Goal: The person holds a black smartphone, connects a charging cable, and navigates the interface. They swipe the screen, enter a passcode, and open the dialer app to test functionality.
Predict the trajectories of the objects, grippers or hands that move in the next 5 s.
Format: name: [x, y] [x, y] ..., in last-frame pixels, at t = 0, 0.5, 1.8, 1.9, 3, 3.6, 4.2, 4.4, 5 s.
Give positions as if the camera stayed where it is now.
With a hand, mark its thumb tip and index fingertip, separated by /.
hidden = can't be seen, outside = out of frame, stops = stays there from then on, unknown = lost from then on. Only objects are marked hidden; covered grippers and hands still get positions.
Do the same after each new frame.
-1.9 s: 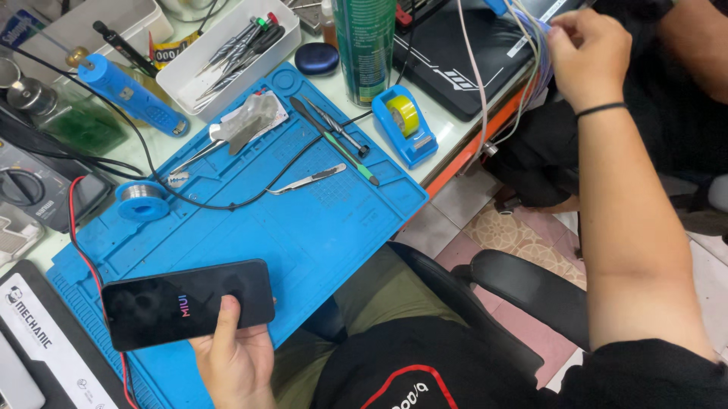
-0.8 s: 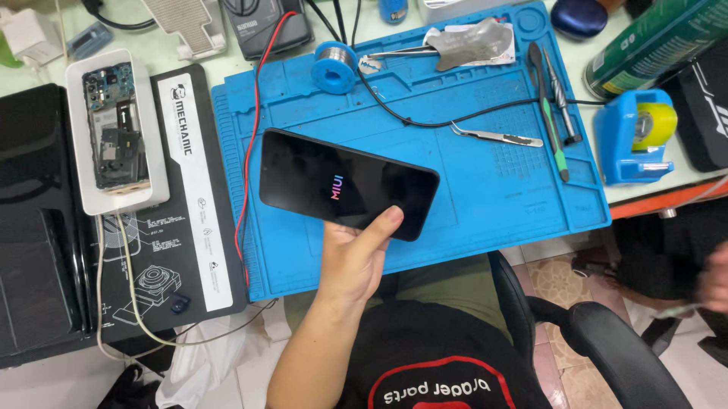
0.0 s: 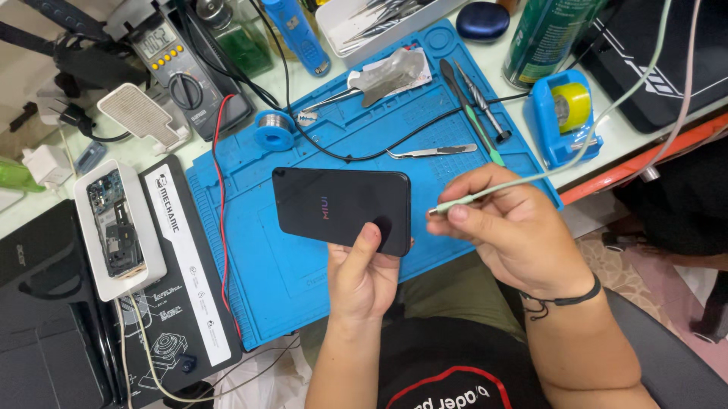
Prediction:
black smartphone: [341, 210] [355, 218] [301, 220] [302, 221] [347, 200] [343, 205] [343, 202] [339, 200] [336, 199]
pale green charging cable: [591, 134] [596, 149] [536, 187] stops
left hand: [372, 226]/[364, 197] [400, 234]/[392, 207] [342, 232]/[323, 201] [344, 233]/[323, 201] [339, 242]/[329, 186] [342, 255]/[329, 198] [337, 248]/[332, 199] [328, 243]/[327, 197] [324, 241]/[326, 195]
right hand: [458, 213]/[454, 197] [466, 216]/[468, 205] outside outside [378, 234]/[371, 204] [381, 244]/[367, 210] [388, 219]/[368, 191] [386, 231]/[364, 190] [386, 252]/[368, 184]

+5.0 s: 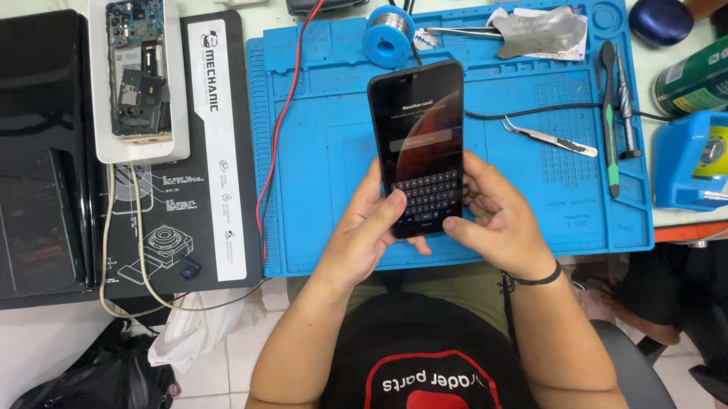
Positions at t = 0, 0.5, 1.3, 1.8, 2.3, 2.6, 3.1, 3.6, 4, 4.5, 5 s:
black smartphone: [420, 150] [415, 157] [413, 166] [430, 166] [436, 165] [435, 163] [434, 166] [438, 167] [440, 168] stops
left hand: [402, 192]/[410, 141] [451, 232]/[412, 148] [450, 251]/[399, 133] [462, 250]/[408, 135] [467, 245]/[403, 130] [464, 247]/[410, 128] [468, 247]/[401, 129] [466, 247]/[401, 133] [468, 250]/[410, 132] [467, 250]/[413, 132] [471, 248]/[402, 136]
right hand: [445, 225]/[454, 148] [472, 190]/[460, 165] [452, 186]/[453, 170] [474, 181]/[473, 171] [479, 179]/[478, 169] [479, 177]/[478, 167] [487, 164]/[484, 156] [490, 162]/[487, 154] [492, 164]/[489, 156] [496, 151]/[489, 142] [502, 152]/[496, 142]

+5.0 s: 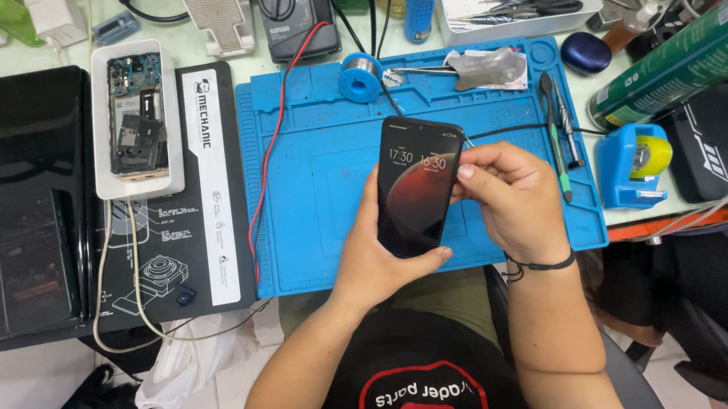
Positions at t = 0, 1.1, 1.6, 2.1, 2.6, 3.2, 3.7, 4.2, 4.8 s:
black smartphone: [417, 187] [397, 174] [393, 170] [390, 173] [388, 177] [385, 181] [389, 183] [400, 186] [404, 187]
left hand: [448, 255]/[379, 159] [408, 245]/[357, 162] [391, 255]/[354, 165] [390, 261]/[350, 167] [397, 255]/[355, 162] [440, 244]/[370, 150] [436, 249]/[367, 154] [442, 248]/[367, 160] [442, 248]/[368, 163]
right hand: [466, 169]/[461, 160] [437, 207]/[421, 153] [429, 244]/[426, 168] [411, 247]/[425, 169] [430, 214]/[418, 173] [429, 169]/[423, 161] [427, 176]/[425, 166] [441, 175]/[439, 169] [448, 175]/[446, 171]

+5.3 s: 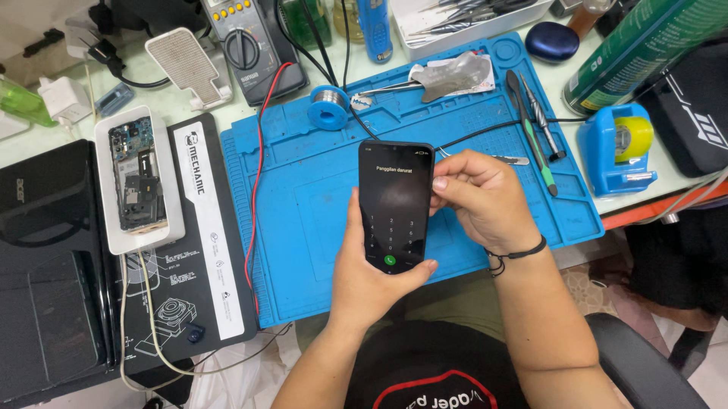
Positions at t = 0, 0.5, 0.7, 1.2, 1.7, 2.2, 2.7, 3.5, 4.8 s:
black smartphone: [395, 207] [396, 206] [387, 206] [380, 237] [388, 248] [384, 247] [393, 253] [403, 255] [434, 248]
left hand: [434, 266]/[354, 185] [433, 269]/[360, 182] [424, 273]/[373, 177] [400, 332]/[383, 212] [405, 342]/[391, 218] [403, 335]/[387, 225] [408, 341]/[389, 227] [419, 340]/[403, 228] [469, 322]/[376, 219]
right hand: [441, 179]/[436, 174] [442, 179]/[437, 172] [427, 200]/[417, 175] [392, 275]/[398, 231] [400, 271]/[410, 236] [395, 268]/[409, 228] [410, 241]/[436, 206] [424, 240]/[451, 210] [480, 247]/[489, 232]

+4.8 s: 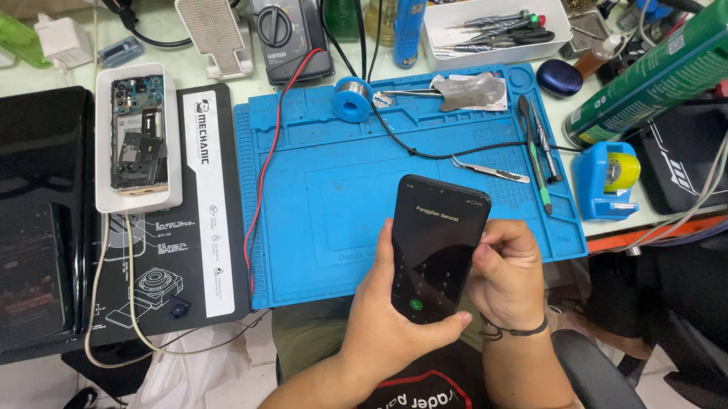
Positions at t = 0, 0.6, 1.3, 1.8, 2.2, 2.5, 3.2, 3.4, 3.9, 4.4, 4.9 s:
black smartphone: [437, 249] [438, 247] [420, 250] [419, 249] [406, 240] [356, 225] [315, 216] [317, 221] [351, 213] [410, 248] [407, 215]
left hand: [466, 321]/[387, 213] [472, 325]/[397, 212] [437, 340]/[416, 220] [442, 328]/[408, 221] [432, 321]/[401, 218] [387, 288]/[348, 204] [340, 282]/[308, 199] [342, 287]/[309, 202] [382, 291]/[332, 197] [398, 319]/[374, 215] [412, 289]/[374, 222]
right hand: [479, 253]/[488, 240] [482, 249]/[486, 238] [449, 245]/[488, 221] [449, 249]/[482, 225] [438, 272]/[461, 260] [466, 272]/[489, 244] [643, 240]/[661, 239] [627, 227]/[647, 231] [608, 266]/[612, 271] [444, 235]/[431, 204] [457, 205]/[454, 161]

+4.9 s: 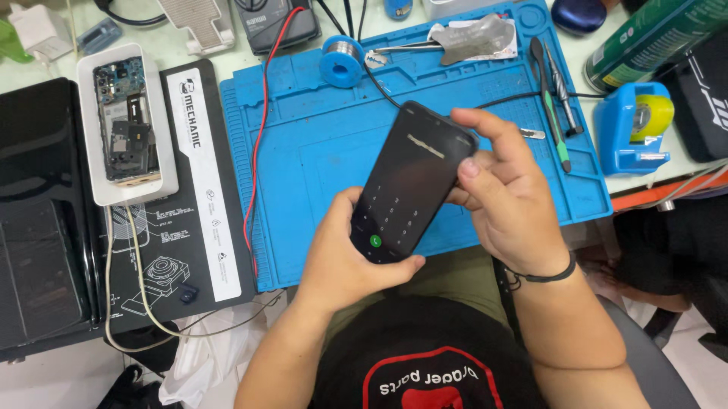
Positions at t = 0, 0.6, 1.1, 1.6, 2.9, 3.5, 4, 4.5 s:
black smartphone: [409, 184] [402, 169] [401, 174] [402, 173] [404, 160] [390, 151] [388, 152] [389, 156]
left hand: [420, 261]/[376, 194] [423, 244]/[361, 151] [421, 248]/[363, 154] [420, 248]/[362, 156] [432, 253]/[353, 155] [392, 233]/[348, 150] stops
right hand: [462, 169]/[457, 120] [444, 172]/[440, 152] [444, 177]/[441, 157] [456, 170]/[453, 153] [406, 199]/[439, 112] [408, 178]/[416, 93] [414, 183]/[419, 98] [447, 133]/[429, 114]

